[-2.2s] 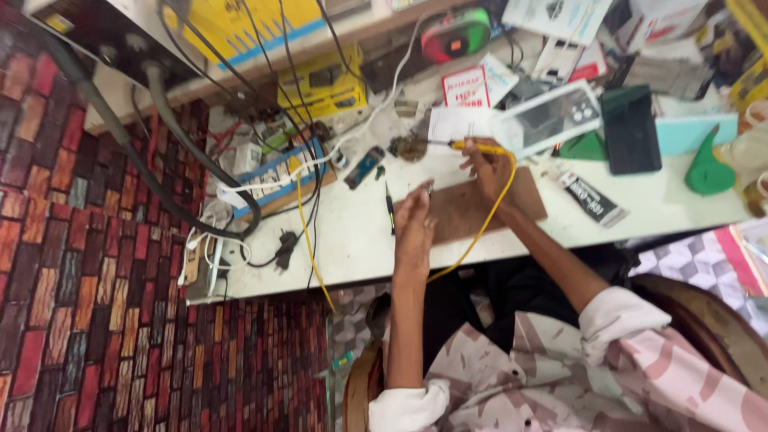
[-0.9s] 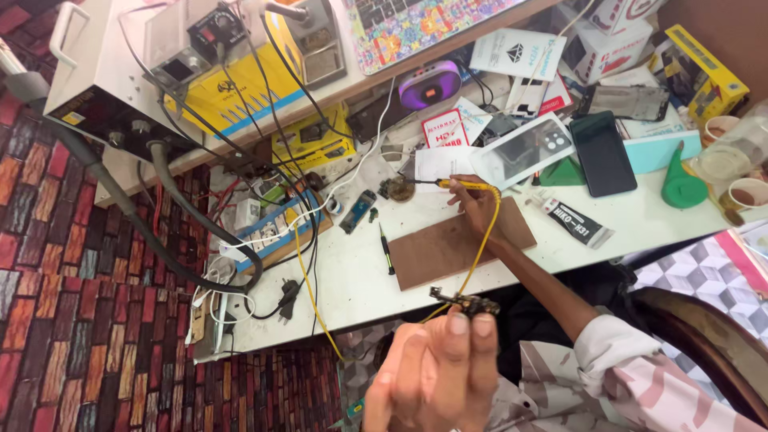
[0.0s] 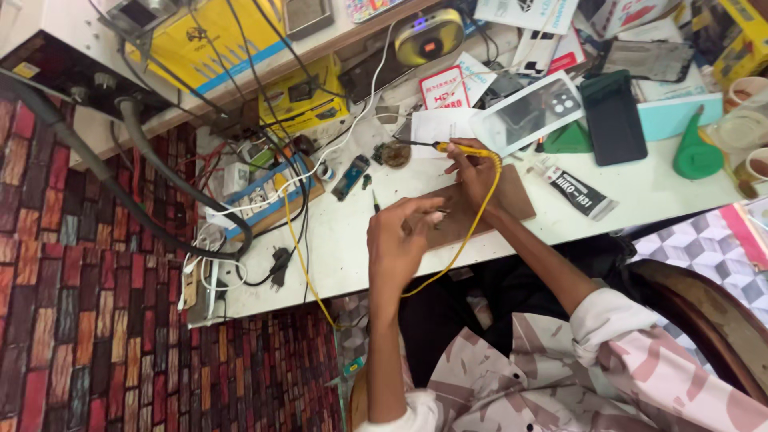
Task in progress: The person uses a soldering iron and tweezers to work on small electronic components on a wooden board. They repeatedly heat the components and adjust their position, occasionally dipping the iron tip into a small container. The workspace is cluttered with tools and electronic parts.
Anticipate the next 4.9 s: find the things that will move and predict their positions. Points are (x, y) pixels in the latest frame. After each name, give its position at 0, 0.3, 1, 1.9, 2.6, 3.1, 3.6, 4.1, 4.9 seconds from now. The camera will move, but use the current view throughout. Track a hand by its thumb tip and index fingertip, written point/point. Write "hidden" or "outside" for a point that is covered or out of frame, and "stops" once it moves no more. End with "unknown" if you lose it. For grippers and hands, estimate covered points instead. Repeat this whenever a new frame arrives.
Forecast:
yellow soldering iron: (456, 148) (448, 152) (447, 156) (449, 155) (550, 166) (511, 171) (452, 143) (444, 146) (490, 134)
small circuit board: (437, 214) (433, 222) (442, 228) (442, 228) (442, 230) (438, 212) (427, 203) (424, 199) (431, 201)
black and green precision screwdriver: (376, 205) (376, 205) (376, 205) (376, 205) (376, 205) (376, 205) (376, 205) (376, 205) (337, 225)
left hand: (435, 219)/(438, 203) (432, 217)/(438, 214) (411, 235)/(400, 222) (295, 300)/(270, 295) (442, 236)/(432, 221) (437, 217)/(427, 215) (430, 205)/(421, 206) (431, 204)/(419, 205) (343, 246)/(337, 243)
right hand: (451, 148)/(450, 142) (442, 154)/(441, 146) (437, 158)/(438, 149) (443, 156)/(443, 148) (557, 167)/(549, 160) (527, 169)/(513, 165) (457, 141)/(451, 137) (441, 142)/(439, 140) (506, 126)/(491, 127)

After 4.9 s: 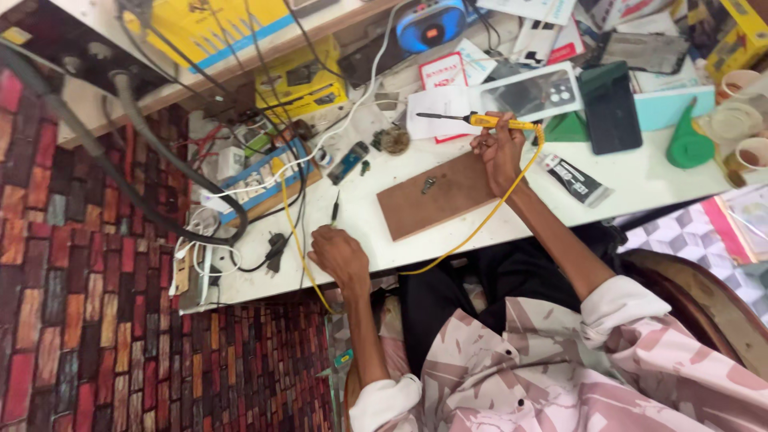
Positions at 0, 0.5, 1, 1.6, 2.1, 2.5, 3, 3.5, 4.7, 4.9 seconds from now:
yellow soldering iron: (490, 121) (528, 137) (530, 135) (531, 138) (529, 138) (526, 137) (534, 180) (556, 179) (510, 153) (509, 154)
small circuit board: (428, 184) (428, 184) (428, 184) (441, 198) (437, 197) (437, 196) (436, 190) stops
black and green precision screwdriver: (335, 210) (426, 174) (429, 180) (438, 186) (434, 182) (426, 179) (385, 194) (409, 178) (392, 181) (393, 184)
left hand: (341, 231)/(334, 228) (415, 191)/(417, 189) (422, 197)/(426, 201) (424, 199)/(429, 202) (427, 199)/(430, 204) (417, 198)/(425, 196) (384, 212)/(389, 210) (416, 193)/(429, 197) (385, 194)/(400, 202) (384, 195)/(399, 204)
right hand: (506, 112)/(491, 114) (556, 131)/(529, 129) (556, 131)/(527, 130) (557, 131)/(528, 130) (557, 130)/(528, 129) (553, 129)/(524, 130) (566, 170)/(541, 178) (587, 177)/(553, 165) (526, 136)/(509, 151) (525, 135)/(507, 149)

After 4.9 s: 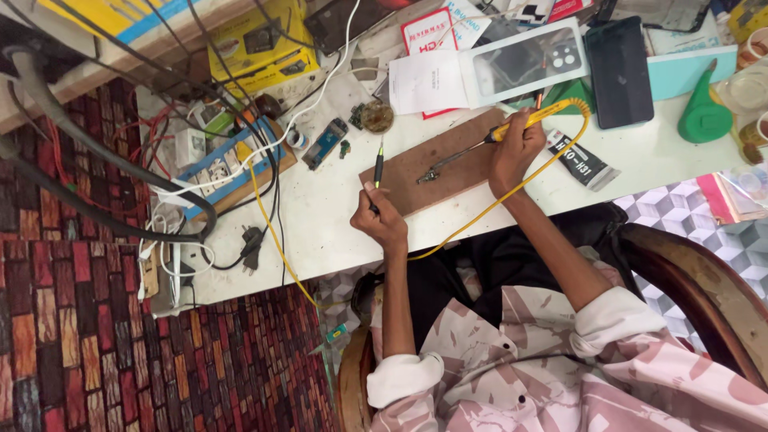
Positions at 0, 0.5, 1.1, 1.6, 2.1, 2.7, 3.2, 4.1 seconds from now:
yellow soldering iron: (506, 130) (503, 133) (503, 132) (501, 131) (501, 129) (500, 128) (499, 114) (433, 109)
black and green precision screwdriver: (378, 168) (374, 171) (371, 170) (373, 170) (371, 172) (380, 191) (305, 201) (347, 201)
left hand: (369, 183)/(386, 191) (365, 186)/(386, 192) (360, 187)/(384, 194) (361, 187)/(384, 194) (360, 187)/(383, 192) (358, 201)/(379, 215) (310, 224)/(322, 219) (338, 209)/(351, 216)
right hand: (524, 108)/(504, 124) (517, 112)/(503, 130) (515, 112)/(500, 133) (513, 112)/(498, 132) (513, 108)/(499, 129) (513, 107)/(502, 132) (512, 99)/(495, 123) (427, 113)/(422, 102)

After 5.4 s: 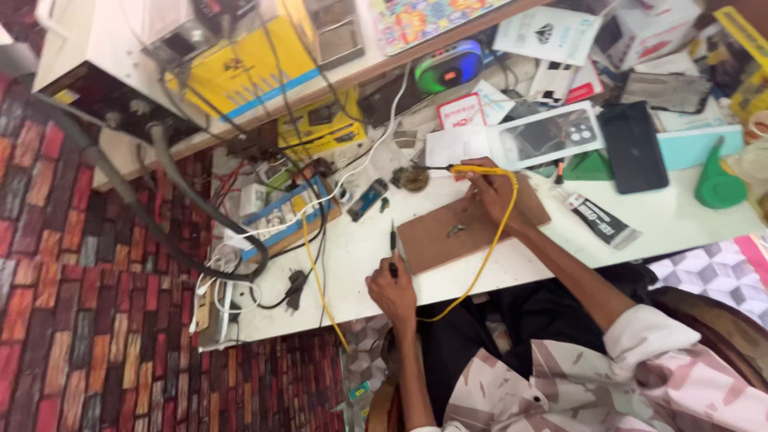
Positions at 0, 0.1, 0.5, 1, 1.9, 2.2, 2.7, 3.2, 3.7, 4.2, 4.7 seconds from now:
yellow soldering iron: (468, 169) (471, 169) (464, 171) (484, 167) (546, 190) (528, 188) (526, 188) (526, 191) (531, 190) (538, 190) (543, 190)
black and green precision screwdriver: (392, 242) (395, 243) (397, 244) (398, 245) (402, 245) (403, 244) (402, 243) (399, 244) (395, 247) (376, 257) (376, 257)
left hand: (396, 253)/(393, 262) (399, 255)/(395, 265) (400, 253)/(395, 261) (402, 254)/(396, 262) (401, 256)/(397, 264) (402, 257)/(398, 263) (403, 256)/(398, 265) (403, 256)/(400, 264) (403, 257)/(400, 267) (432, 255)/(448, 227) (461, 254)/(450, 225)
right hand: (470, 173)/(464, 164) (469, 174)/(463, 167) (462, 179)/(455, 167) (491, 169)/(482, 165) (570, 172)/(552, 188) (543, 161)/(536, 187) (548, 166)/(527, 187) (548, 165)/(537, 189) (553, 165)/(543, 189) (565, 165)/(550, 187) (570, 167)/(552, 185)

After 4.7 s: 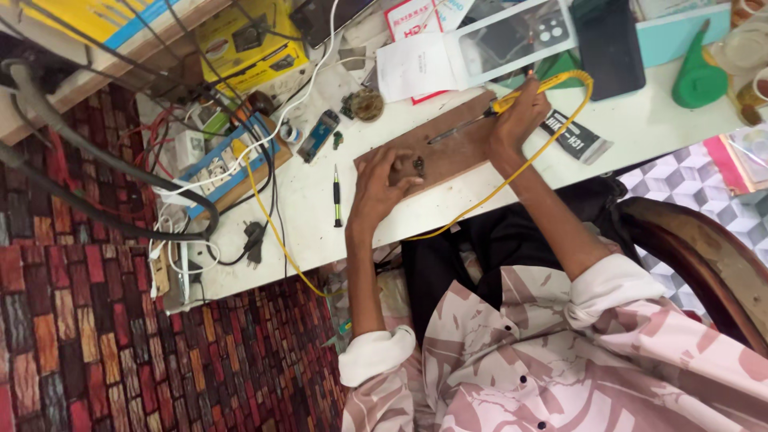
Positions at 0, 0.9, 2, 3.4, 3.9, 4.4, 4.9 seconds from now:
yellow soldering iron: (506, 102) (488, 108) (486, 105) (472, 102) (458, 94) (461, 92) (468, 94)
right hand: (535, 71)/(516, 96) (508, 77)/(496, 114) (503, 76)/(487, 109) (464, 85)/(479, 105) (450, 108)/(461, 102) (447, 115)/(460, 101) (457, 106)/(478, 102)

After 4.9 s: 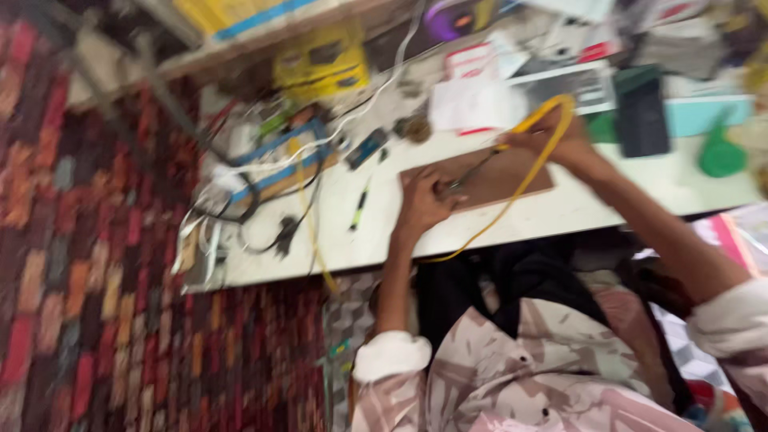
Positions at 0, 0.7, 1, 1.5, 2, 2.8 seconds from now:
yellow soldering iron: (514, 134) (524, 139) (533, 148) (537, 153) (537, 153) (530, 144)
right hand: (503, 143)/(521, 144) (513, 146)/(520, 147) (523, 152)/(528, 153) (524, 149)/(531, 161) (523, 149)/(531, 158) (517, 152)/(524, 152)

